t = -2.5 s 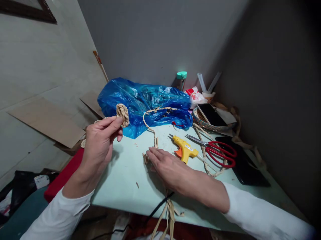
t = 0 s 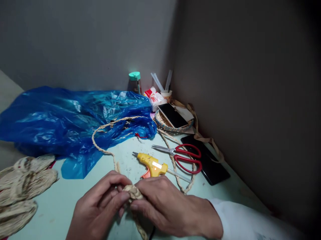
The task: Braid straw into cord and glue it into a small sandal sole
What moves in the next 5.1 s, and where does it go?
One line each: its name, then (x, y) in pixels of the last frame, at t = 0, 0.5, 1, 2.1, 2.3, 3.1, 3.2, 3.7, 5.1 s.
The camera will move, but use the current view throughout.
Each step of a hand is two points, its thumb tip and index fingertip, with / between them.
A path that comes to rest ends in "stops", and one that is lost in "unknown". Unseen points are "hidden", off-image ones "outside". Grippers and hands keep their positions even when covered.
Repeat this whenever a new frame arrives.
small woven straw sole: (132, 193) (134, 197) (124, 178) (125, 186) (124, 187) (112, 174) (108, 172) (108, 167) (117, 158)
braided straw cord: (182, 187) (182, 187) (182, 187) (185, 189) (187, 186) (221, 152) (215, 162) (157, 153) (131, 138)
right hand: (132, 208)/(141, 209) (134, 206)/(142, 211) (140, 174)/(136, 170) (172, 127)/(170, 128) (174, 122)/(173, 123) (216, 101)/(214, 105) (196, 114)/(194, 118) (165, 154)/(163, 161) (127, 157)/(129, 169)

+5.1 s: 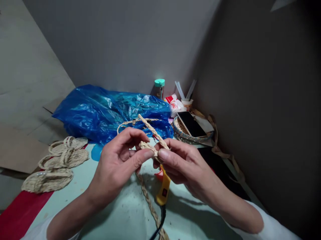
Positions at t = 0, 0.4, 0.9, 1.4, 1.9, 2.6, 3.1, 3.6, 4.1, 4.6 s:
small woven straw sole: (148, 149) (152, 149) (153, 151) (155, 153) (146, 150) (148, 150) (147, 147) (163, 161) (170, 166) (156, 149)
braided straw cord: (158, 137) (160, 136) (164, 137) (170, 135) (175, 149) (169, 159) (169, 159) (233, 160) (238, 162) (224, 158)
left hand: (152, 147)/(150, 142) (155, 151)/(157, 145) (154, 151)/(154, 146) (162, 157)/(162, 148) (148, 147)/(148, 143) (148, 147)/(149, 145) (148, 147)/(149, 133) (157, 158)/(163, 158) (161, 165)/(168, 165) (152, 158)/(159, 157)
right hand: (158, 150)/(156, 161) (165, 148)/(160, 158) (162, 157)/(164, 157) (163, 154)/(165, 160) (185, 157)/(178, 155) (188, 172)/(176, 159) (188, 170)/(175, 160) (176, 170)/(169, 162) (180, 167)/(174, 165) (185, 152)/(180, 152)

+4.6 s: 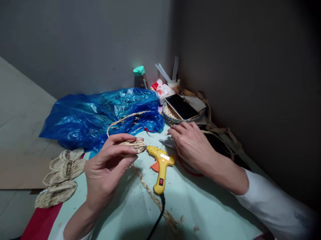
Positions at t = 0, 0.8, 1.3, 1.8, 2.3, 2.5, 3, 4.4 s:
small woven straw sole: (134, 146) (139, 169) (136, 166) (141, 170) (142, 172) (145, 174) (147, 172) (106, 158)
yellow hot glue gun: (162, 163) (162, 163) (162, 163) (162, 163) (162, 163) (162, 163) (162, 163) (156, 157)
braided straw cord: (216, 135) (209, 135) (210, 137) (209, 137) (211, 138) (211, 139) (214, 140) (207, 135)
left hand: (134, 155)/(136, 154) (134, 162)/(140, 151) (136, 167)/(136, 159) (142, 168)/(140, 163) (145, 171)/(142, 168) (144, 171)/(143, 168) (141, 172)/(147, 168) (103, 157)/(103, 154)
right hand: (176, 138)/(172, 139) (143, 168)/(144, 175) (142, 166)/(146, 164) (144, 162)/(147, 167) (144, 166)/(149, 167) (144, 164)/(150, 164) (147, 161)/(150, 162) (155, 172)/(160, 171)

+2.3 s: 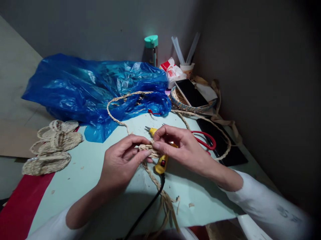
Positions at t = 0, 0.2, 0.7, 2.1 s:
small woven straw sole: (149, 151) (151, 153) (154, 150) (108, 131)
yellow hot glue gun: (162, 160) (162, 160) (162, 160) (160, 139)
left hand: (152, 149)/(150, 146) (150, 150)/(151, 147) (146, 151)/(156, 147) (104, 130)/(104, 126)
right hand: (152, 144)/(156, 146) (155, 142)/(159, 143) (158, 139)/(159, 141) (163, 151)/(166, 152)

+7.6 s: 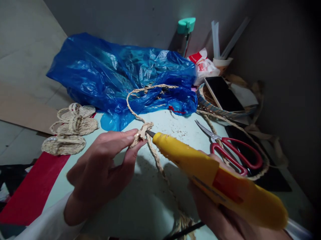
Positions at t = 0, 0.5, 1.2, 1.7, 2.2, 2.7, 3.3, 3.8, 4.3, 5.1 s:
small woven straw sole: (141, 133) (143, 131) (146, 141) (151, 151) (151, 150) (149, 150) (151, 147) (155, 149) (148, 145) (148, 140)
yellow hot glue gun: (211, 175) (229, 160) (193, 144) (190, 167) stops
left hand: (140, 142)/(139, 139) (141, 134)/(130, 130) (137, 140)/(132, 134) (144, 146)/(141, 140) (145, 148)/(144, 142) (145, 147)/(145, 143) (148, 146)/(152, 142) (152, 144)/(146, 135) (144, 138)/(138, 135) (140, 135)/(140, 130)
right hand: (191, 189)/(188, 182) (202, 174)/(192, 165) (198, 136)/(183, 150) (186, 146)/(175, 141) (152, 144)/(156, 148) (151, 144)/(154, 147) (156, 142)/(160, 142) (154, 139)/(156, 141) (148, 146)/(148, 148) (154, 150)/(149, 126)

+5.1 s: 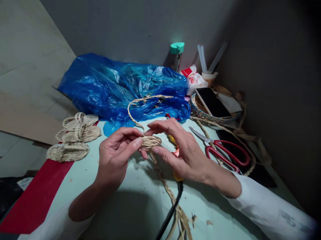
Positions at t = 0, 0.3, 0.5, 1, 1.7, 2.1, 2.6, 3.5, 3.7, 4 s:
small woven straw sole: (149, 142) (149, 143) (149, 143) (152, 139) (152, 141) (153, 141) (157, 130) (153, 145) (153, 143) (156, 141)
left hand: (142, 139)/(142, 134) (141, 139)/(142, 135) (142, 137)/(144, 135) (151, 146)/(146, 134) (141, 143)/(147, 135) (142, 146)/(150, 139) (145, 141)/(150, 124) (147, 142)/(142, 135) (145, 141)/(145, 139) (145, 141)/(150, 140)
right hand: (153, 150)/(149, 130) (150, 154)/(146, 140) (151, 154)/(148, 141) (155, 148)/(159, 124) (156, 151)/(156, 125) (156, 152)/(155, 128) (161, 138)/(164, 118) (159, 151)/(157, 137) (160, 150)/(158, 137) (161, 147)/(161, 135)

